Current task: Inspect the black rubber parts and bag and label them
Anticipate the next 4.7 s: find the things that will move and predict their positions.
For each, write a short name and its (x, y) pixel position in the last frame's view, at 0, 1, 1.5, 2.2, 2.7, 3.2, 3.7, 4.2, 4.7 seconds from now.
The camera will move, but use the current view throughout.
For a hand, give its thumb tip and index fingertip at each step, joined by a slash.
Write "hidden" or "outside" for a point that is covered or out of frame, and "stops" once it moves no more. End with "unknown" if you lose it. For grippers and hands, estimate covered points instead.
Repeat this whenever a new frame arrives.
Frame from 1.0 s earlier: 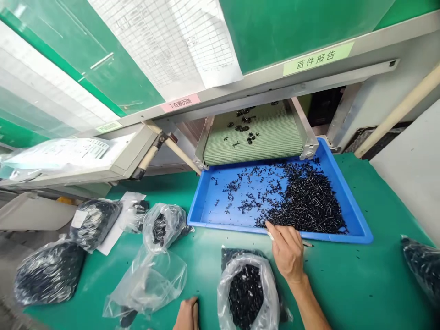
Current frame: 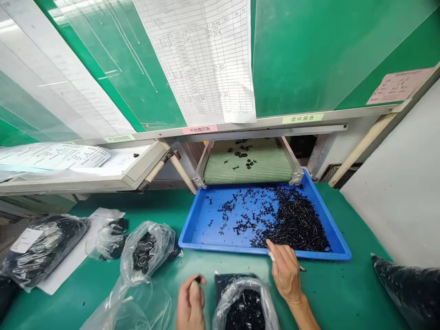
white-handled trimming knife: (287, 262) (258, 227) (256, 229) (256, 226) (261, 226) (266, 210) (256, 182) (256, 172) (244, 207)
small black rubber disc: (198, 279) (235, 213) (234, 214) (236, 217) (240, 221) hidden hidden hidden hidden
small black rubber disc: hidden (242, 167) (242, 167) (242, 167) (242, 167) (242, 167) (242, 167) (243, 168) (228, 204)
left hand: (194, 282)/(196, 277) (232, 212)/(236, 212) (231, 213)/(237, 212) (232, 216)/(241, 217) (242, 221)/(244, 218) (229, 215)/(236, 219) (227, 203)/(232, 201) (228, 204)/(231, 204) (227, 203)/(233, 206)
right hand: (278, 255)/(266, 239) (249, 223)/(243, 217) (248, 223)/(243, 217) (247, 224)/(239, 220) (251, 225)/(242, 222) (261, 203)/(257, 203) (248, 176)/(244, 175) (251, 169)/(246, 165) (238, 207)/(229, 205)

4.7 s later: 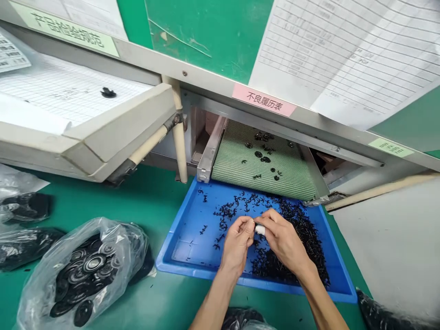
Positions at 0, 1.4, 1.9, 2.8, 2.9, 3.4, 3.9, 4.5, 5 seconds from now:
white-handled trimming knife: (275, 231) (283, 255) (294, 195) (284, 250) (286, 254) (288, 260) (290, 236) (278, 237) (283, 245)
small black rubber disc: (276, 178) (276, 178) (276, 178) (263, 227) (261, 226) (260, 226) (242, 219) hidden hidden
left hand: (254, 220)/(254, 222) (259, 224)/(256, 220) (251, 223)/(246, 219) (264, 227)/(262, 220) (262, 227)/(261, 221) (263, 228)/(259, 223) (243, 217)/(241, 210) (250, 217)/(251, 223) (261, 225)/(262, 223)
right hand: (264, 227)/(249, 221) (267, 234)/(256, 231) (288, 189)/(281, 177) (276, 238)/(263, 222) (279, 242)/(265, 225) (274, 242)/(264, 228) (283, 227)/(273, 219) (264, 226)/(254, 222) (273, 237)/(258, 223)

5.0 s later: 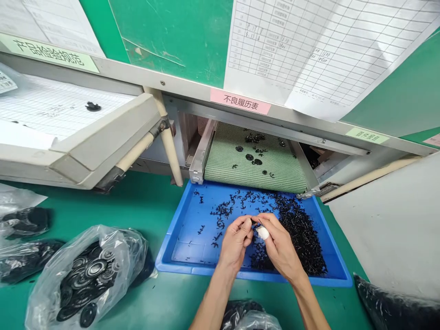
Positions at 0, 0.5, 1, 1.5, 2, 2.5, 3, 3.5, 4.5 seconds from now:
white-handled trimming knife: (274, 237) (283, 243) (284, 248) (286, 204) (271, 220) (281, 243) (285, 245) (280, 200) (269, 218)
small black rubber disc: (253, 224) (251, 219) (251, 221) (244, 220) hidden hidden hidden hidden hidden
small black rubber disc: (265, 172) (265, 172) (265, 172) (265, 172) (247, 210) (245, 219) (247, 221) (239, 218) hidden
small black rubber disc: (258, 161) (258, 161) (258, 161) (258, 161) (258, 161) (258, 161) (258, 161) (258, 161) (244, 217)
left hand: (252, 219)/(254, 218) (250, 218)/(251, 217) (252, 221)/(252, 219) (247, 219)/(244, 217) (246, 216)/(246, 210) (248, 217)/(248, 215) (252, 221)/(249, 217) (243, 217)/(241, 216) (247, 217)/(250, 219)
right hand: (265, 230)/(250, 218) (267, 232)/(257, 229) (263, 230)/(255, 229) (277, 196)/(270, 187) (257, 210)/(249, 205) (269, 232)/(255, 217) (264, 230)/(254, 222) (272, 194)/(265, 186) (255, 212)/(249, 209)

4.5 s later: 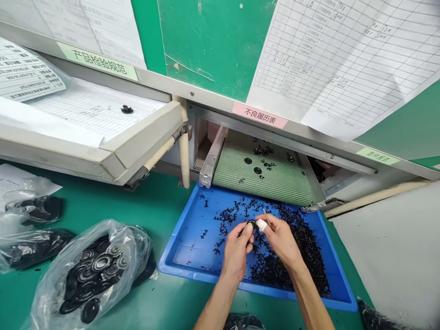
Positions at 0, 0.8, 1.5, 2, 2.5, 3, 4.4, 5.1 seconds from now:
white-handled trimming knife: (275, 228) (271, 228) (279, 256) (283, 253) (290, 256) (293, 257) (285, 175) (278, 231)
small black rubber disc: (252, 225) (247, 224) (250, 224) (253, 225) (258, 228) (259, 231) (244, 225) hidden
small black rubber disc: hidden hidden hidden hidden hidden hidden (268, 168) (262, 221)
left hand: (254, 225)/(256, 227) (245, 220)/(251, 223) (250, 224)/(248, 220) (252, 225)/(252, 221) (257, 229)/(256, 226) (259, 232)/(256, 226) (243, 220)/(242, 222) (246, 222)/(248, 224)
right hand: (262, 221)/(255, 217) (254, 222)/(248, 222) (266, 242)/(254, 232) (272, 241)/(260, 227) (273, 245)/(260, 232) (275, 245)/(262, 234) (278, 171)/(269, 166) (268, 226)/(260, 224)

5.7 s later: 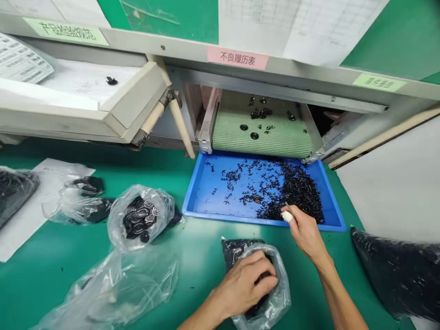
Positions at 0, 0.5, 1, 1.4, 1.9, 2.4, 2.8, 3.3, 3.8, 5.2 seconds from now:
white-handled trimming knife: (298, 221) (297, 234) (291, 227) (291, 223) (293, 218) (293, 219) (286, 194) (278, 127) (268, 181) (271, 189)
small black rubber disc: (283, 207) (273, 220) (256, 208) (255, 205) (257, 207) (258, 206) (252, 196) (233, 179) hidden hidden
small black rubber disc: hidden hidden hidden hidden hidden hidden hidden (257, 121) (248, 177) (247, 177)
left hand: (276, 283)/(277, 284) (274, 225)/(273, 218) (259, 211)/(258, 205) (258, 209)/(261, 202) (257, 210)/(264, 204) (261, 209)/(264, 203) (255, 196)/(251, 189) (234, 173)/(232, 172) (247, 177)/(248, 176) (248, 179)/(246, 175)
right hand: (286, 212)/(280, 211) (277, 221)/(272, 219) (285, 227)/(272, 210) (279, 221)/(263, 209) (280, 218)/(263, 208) (276, 216)/(263, 210) (282, 192)/(274, 193) (265, 123)/(258, 125) (255, 178)/(245, 176) (266, 188)/(251, 177)

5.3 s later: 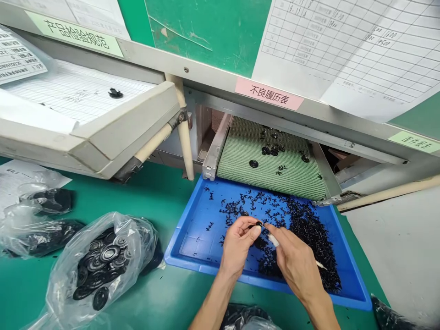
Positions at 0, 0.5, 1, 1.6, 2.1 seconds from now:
white-handled trimming knife: (292, 247) (296, 257) (308, 183) (288, 161) (269, 233)
small black rubber disc: (258, 225) (258, 227) (249, 223) (247, 213) hidden
small black rubber disc: hidden hidden (267, 151) (266, 151) (248, 221)
left hand: (261, 227)/(257, 223) (261, 231)/(259, 224) (251, 222)/(250, 218) (241, 216)/(242, 212) (247, 220)/(250, 216)
right hand: (282, 243)/(264, 225) (277, 244)/(264, 238) (301, 179)/(291, 171) (278, 155)/(267, 153) (257, 225)/(245, 222)

